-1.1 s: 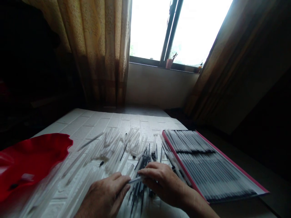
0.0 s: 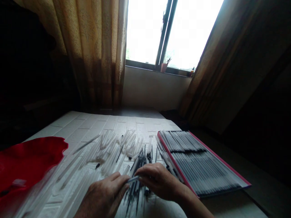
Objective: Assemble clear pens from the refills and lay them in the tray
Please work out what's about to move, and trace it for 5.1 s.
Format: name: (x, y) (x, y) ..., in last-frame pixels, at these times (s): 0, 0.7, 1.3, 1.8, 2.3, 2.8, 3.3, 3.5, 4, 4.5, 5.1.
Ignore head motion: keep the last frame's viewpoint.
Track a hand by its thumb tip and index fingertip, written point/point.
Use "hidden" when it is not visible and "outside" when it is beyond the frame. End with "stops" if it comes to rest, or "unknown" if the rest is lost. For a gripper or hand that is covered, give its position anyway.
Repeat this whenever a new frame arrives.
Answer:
clear pen: (133, 179) (143, 169) (193, 150) (192, 156) hidden hidden hidden hidden hidden hidden hidden
clear pen barrel: hidden hidden hidden hidden hidden hidden hidden hidden (107, 180) (114, 171) (115, 173)
small clear pen cap: hidden hidden hidden hidden hidden (149, 139) (147, 138) (141, 152) hidden hidden hidden
left hand: (125, 185)/(130, 187) (127, 189)/(132, 185) (124, 183)/(129, 179) (122, 182)/(128, 180) (118, 176)/(123, 174) (115, 173)/(120, 170) (115, 175)/(122, 172) (119, 173)/(123, 165) (111, 161)/(114, 167) (120, 169)/(118, 177) (122, 171)/(121, 175)
right hand: (140, 179)/(135, 181) (153, 158)/(150, 157) (192, 153)/(185, 143) (190, 157)/(183, 152) (174, 147)/(169, 144) (149, 144)/(148, 139) (151, 140)/(151, 138) (144, 157)/(143, 157) (147, 165)/(148, 170) (150, 164)/(143, 160) (153, 158)/(152, 163)

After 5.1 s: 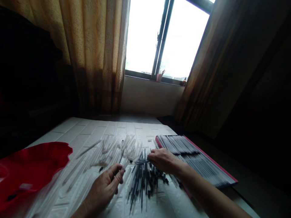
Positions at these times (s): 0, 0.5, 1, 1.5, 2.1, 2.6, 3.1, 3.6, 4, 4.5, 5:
clear pen barrel: (120, 173) (123, 179) (122, 177) (117, 168) (118, 171) (122, 173) (123, 175) (124, 177) (125, 178) stops
black ink refill: (145, 160) (144, 155) (138, 151) hidden hidden hidden hidden hidden hidden hidden hidden
left hand: (127, 170)/(124, 175) (129, 175)/(129, 177) (128, 174)/(129, 175) (121, 168)/(123, 166) (120, 169)/(123, 167) (124, 174)/(128, 171) (124, 175)/(128, 172) (125, 177)/(130, 175) (126, 180)/(132, 178) (124, 178)/(129, 176) (125, 180)/(130, 178)
right hand: (152, 160)/(152, 164) (139, 157)/(141, 156) (130, 164)/(129, 164) (139, 156)/(135, 157) (132, 158)/(130, 159) (134, 171)/(132, 168) (134, 169)/(132, 168) (134, 171)/(131, 173) (134, 169)/(138, 182) (136, 173)/(133, 174) (135, 170)/(137, 180)

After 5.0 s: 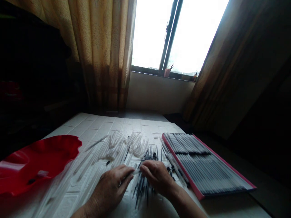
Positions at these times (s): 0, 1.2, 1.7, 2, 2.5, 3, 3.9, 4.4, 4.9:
clear pen barrel: (131, 173) (132, 174) (133, 174) (141, 169) (139, 182) (157, 152) (151, 162) (142, 171) (141, 177)
left hand: (131, 175)/(136, 173) (132, 176)/(136, 175) (133, 178)/(137, 173) (131, 172)/(129, 183) (136, 186)/(135, 185) (129, 164)/(133, 164) (131, 160)/(134, 159) (131, 171)/(136, 169) (133, 179)/(136, 179)
right hand: (141, 166)/(143, 176) (141, 170)/(143, 178) (142, 170)/(143, 176) (150, 161)/(152, 171) (145, 186)/(143, 190) (160, 157)/(156, 157) (156, 164)/(150, 165) (149, 174)/(144, 176) (149, 180)/(145, 184)

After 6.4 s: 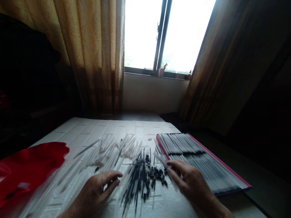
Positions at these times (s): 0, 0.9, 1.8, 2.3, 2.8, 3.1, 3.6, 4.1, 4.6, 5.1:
clear pen barrel: (165, 165) (199, 171) hidden hidden hidden hidden hidden hidden hidden hidden
clear pen barrel: hidden hidden hidden hidden hidden hidden hidden (123, 145) (112, 162) (119, 166)
black ink refill: hidden hidden (144, 161) (143, 151) (152, 156) (152, 154) (153, 151) (152, 148) (156, 149) (153, 150)
left hand: (117, 180)/(122, 178) (120, 178)/(123, 174) (107, 168)/(112, 165) (107, 169)/(112, 167) (106, 164)/(110, 162) (114, 163)/(118, 163) (127, 151)/(127, 145) (124, 149)/(124, 148) (110, 166)/(113, 162) (113, 171)/(116, 169)
right hand: (169, 168)/(166, 165) (197, 166)/(194, 166) (146, 163)/(146, 166) (145, 155)/(144, 156) (149, 149)/(150, 145) (150, 150)/(148, 149) (150, 150)/(148, 150) (151, 149)/(148, 150) (154, 147)/(154, 148) (160, 146)/(159, 145)

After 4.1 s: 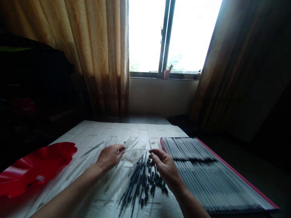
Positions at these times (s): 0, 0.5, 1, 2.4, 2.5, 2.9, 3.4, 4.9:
clear pen barrel: (124, 148) (112, 163) (118, 168) (110, 168) (112, 169) (112, 168) (110, 172) (117, 180)
left hand: (125, 151)/(125, 150) (109, 167)/(113, 164) (112, 172)/(115, 171) (111, 179)/(114, 178) (111, 179)/(116, 175) (112, 181)/(114, 179) (113, 183)/(113, 182) (110, 190)/(119, 184)
right hand: (149, 153)/(148, 153) (151, 151)/(152, 151) (156, 150)/(157, 149) (148, 168)/(146, 168) (149, 170)/(147, 168) (149, 168)/(147, 170) (147, 205)/(140, 203) (132, 170)/(129, 169)

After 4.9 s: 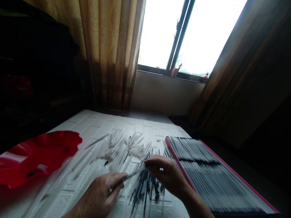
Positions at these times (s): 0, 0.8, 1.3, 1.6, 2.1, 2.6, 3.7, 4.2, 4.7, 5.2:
clear pen barrel: (130, 176) (131, 176) (132, 177) (132, 176) (131, 176) (130, 175) (119, 162) (121, 166) (125, 169) (127, 177)
small clear pen cap: hidden hidden hidden hidden hidden hidden hidden (137, 148) (138, 162) (135, 173)
left hand: (122, 185)/(131, 179) (122, 183)/(131, 178) (121, 185)/(130, 180) (122, 184)/(131, 179) (120, 184)/(130, 178) (121, 183)/(130, 176) (120, 163)/(118, 172) (119, 170)/(123, 167) (121, 174)/(125, 169) (121, 180)/(125, 182)
right hand: (147, 167)/(143, 166) (148, 165)/(147, 171) (146, 167)/(153, 176) (148, 164)/(151, 176) (147, 167)/(148, 173) (147, 169)/(147, 173) (138, 151)/(134, 150) (138, 150)/(136, 149) (141, 164)/(135, 163) (137, 174)/(131, 174)

